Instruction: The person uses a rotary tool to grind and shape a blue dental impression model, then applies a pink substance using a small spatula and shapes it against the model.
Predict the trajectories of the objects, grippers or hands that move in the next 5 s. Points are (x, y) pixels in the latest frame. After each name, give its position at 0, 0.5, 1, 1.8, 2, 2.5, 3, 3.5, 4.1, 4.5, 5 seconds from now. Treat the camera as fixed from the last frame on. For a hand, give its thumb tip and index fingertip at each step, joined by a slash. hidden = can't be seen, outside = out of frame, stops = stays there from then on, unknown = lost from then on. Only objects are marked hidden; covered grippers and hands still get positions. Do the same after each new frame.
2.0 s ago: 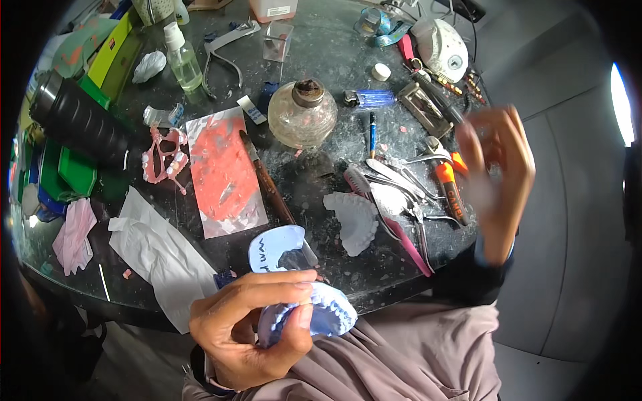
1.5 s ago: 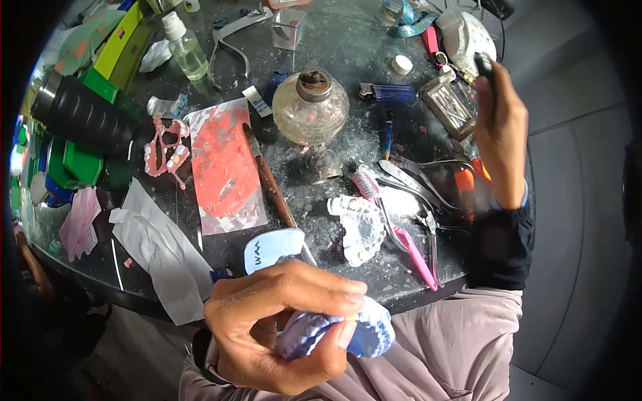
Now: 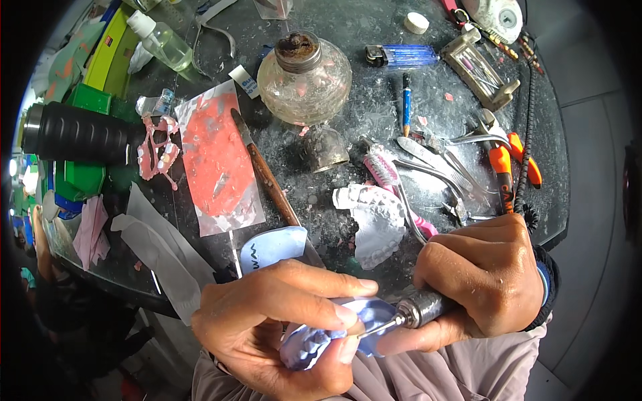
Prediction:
blue dental model with teeth: (329, 336) (328, 329) (325, 329) (327, 327) (330, 325) (336, 314) (350, 289) (359, 298) (297, 253) (250, 213) (280, 333)
black corded rotary handpiece: (431, 304) (427, 297) (427, 300) (428, 298) (428, 297) (459, 290) (466, 281) (517, 284) (524, 168) (517, 180) (461, 247)
left hand: (333, 329)/(323, 301) (347, 338)/(335, 304) (343, 334)/(328, 301) (339, 331)/(330, 302) (337, 329)/(328, 300) (347, 315)/(335, 276) (386, 309)/(365, 212) (366, 297)/(368, 246) (223, 198)/(227, 170) (221, 232)/(226, 185) (315, 345)/(291, 260)
right hand: (383, 346)/(441, 283) (377, 344)/(434, 279) (375, 350)/(437, 280) (373, 345)/(443, 281) (373, 345)/(443, 281) (394, 327)/(412, 272) (410, 296)/(429, 268) (418, 313)/(445, 172) (453, 172)/(470, 103) (458, 180)/(462, 124) (393, 301)/(457, 244)

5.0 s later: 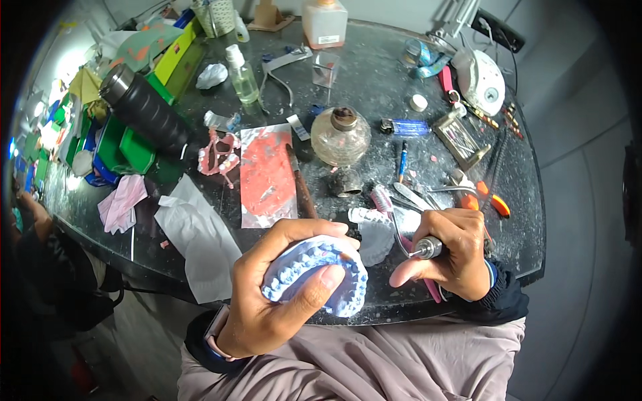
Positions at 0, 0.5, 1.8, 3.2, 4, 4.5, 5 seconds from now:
blue dental model with teeth: (315, 273) (338, 277) (332, 286) (332, 302) (331, 300) (331, 300) (349, 279)
black corded rotary handpiece: (430, 247) (449, 285) (445, 275) (414, 296) (411, 292) (411, 295) (446, 274)
left hand: (340, 275)/(330, 228) (363, 281)/(360, 238) (364, 295)/(359, 251) (365, 311)/(364, 291) (364, 310)/(363, 286) (365, 309)/(354, 270) (372, 305)/(350, 236)
right hand: (384, 283)/(428, 246) (392, 290)/(402, 245) (390, 319)/(411, 254) (382, 333)/(416, 279) (380, 331)/(416, 274) (380, 334)/(417, 276) (389, 316)/(405, 253)

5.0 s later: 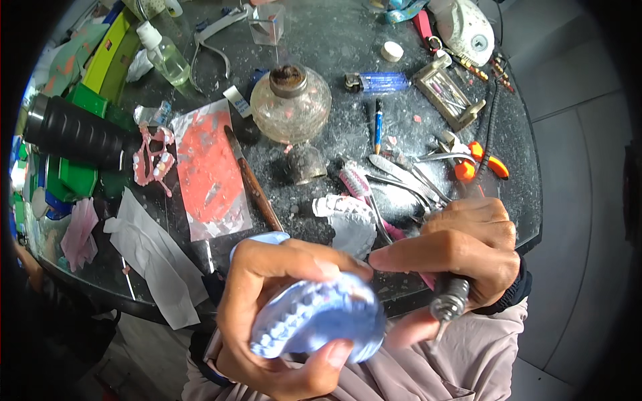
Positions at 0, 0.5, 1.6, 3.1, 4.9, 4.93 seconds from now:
blue dental model with teeth: (319, 319) (354, 296) (362, 283) (361, 327) (330, 310) (331, 309)
black corded rotary handpiece: (452, 291) (473, 287) (464, 262) (481, 278) (468, 293) (468, 294)
left hand: (355, 346)/(314, 258) (391, 318)/(343, 258) (382, 324)/(312, 264) (400, 372)/(348, 265) (379, 357)/(331, 244) (378, 358)/(334, 247)
right hand: (379, 346)/(395, 263) (382, 282)/(392, 255) (391, 278)/(402, 227) (413, 299)/(401, 247) (396, 322)/(389, 260) (395, 322)/(387, 260)

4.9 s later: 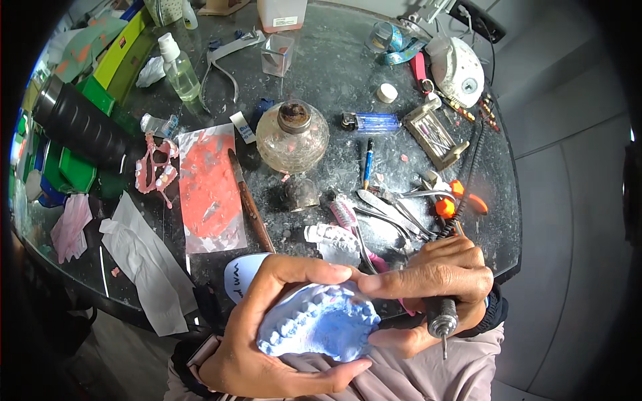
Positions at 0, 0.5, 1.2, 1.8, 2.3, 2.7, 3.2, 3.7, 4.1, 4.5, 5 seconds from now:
blue dental model with teeth: (319, 323) (317, 324) (304, 331) (308, 336) (311, 328) (313, 321) (316, 311) (334, 305) (339, 307) (337, 312) (335, 305)
black corded rotary handpiece: (441, 312) (440, 311) (402, 317) (396, 325) (391, 327) (391, 325) (415, 316) (416, 306) (417, 312) (415, 318) (421, 312)
left hand: (360, 370)/(326, 268) (358, 370)/(316, 266) (342, 358)/(322, 294) (343, 368)/(326, 306) unknown
right hand: (376, 337)/(371, 281) (382, 355)/(371, 277) (353, 357)/(398, 297) (362, 375)/(395, 303) (360, 376)/(392, 307) (362, 373)/(391, 306) (355, 349)/(375, 287) (363, 320)/(371, 275) (359, 327)/(370, 275) (358, 324)/(370, 283) (361, 321)/(369, 274)

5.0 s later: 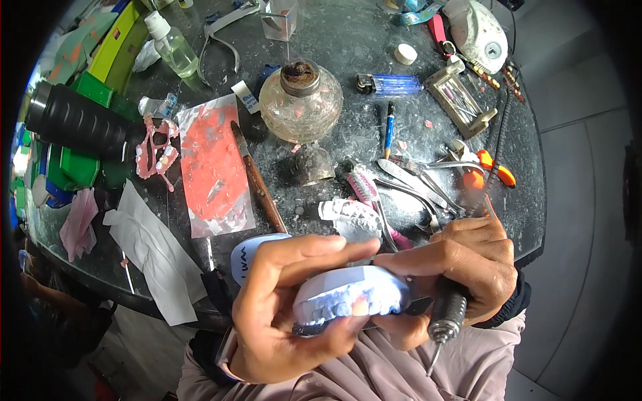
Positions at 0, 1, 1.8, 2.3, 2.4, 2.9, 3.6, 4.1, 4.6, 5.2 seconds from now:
blue dental model with teeth: (351, 296) (339, 294) (342, 298) (346, 328) (349, 330) (348, 326) (344, 318) stops
black corded rotary handpiece: (448, 306) (444, 317) (447, 317) (435, 330) (437, 331) (426, 324) (410, 321) stops
left hand: (367, 316)/(326, 243) (339, 302)/(336, 275) (349, 312)/(337, 272) (339, 362)/(379, 276) (357, 357)/(400, 289) (367, 346)/(386, 294) (358, 339)/(362, 277) (356, 338)/(362, 279) (361, 341)/(368, 278) (359, 340)/(367, 276)
right hand: (380, 313)/(391, 260) (394, 311)/(391, 270) (390, 312)/(391, 265) (377, 334)/(375, 295) (375, 338)/(374, 297) (405, 300)/(420, 278) (405, 287)/(410, 269) (404, 293)/(408, 271) (408, 299)/(412, 275) (407, 301)/(410, 276)

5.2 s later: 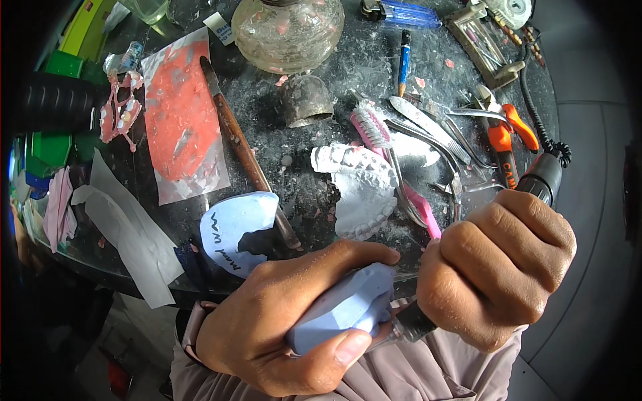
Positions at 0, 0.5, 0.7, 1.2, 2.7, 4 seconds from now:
right hand: (425, 285)/(435, 256) (429, 289)/(438, 253) (426, 284)/(434, 249) (426, 285)/(434, 248) (424, 284)/(432, 248) (418, 281)/(435, 237)

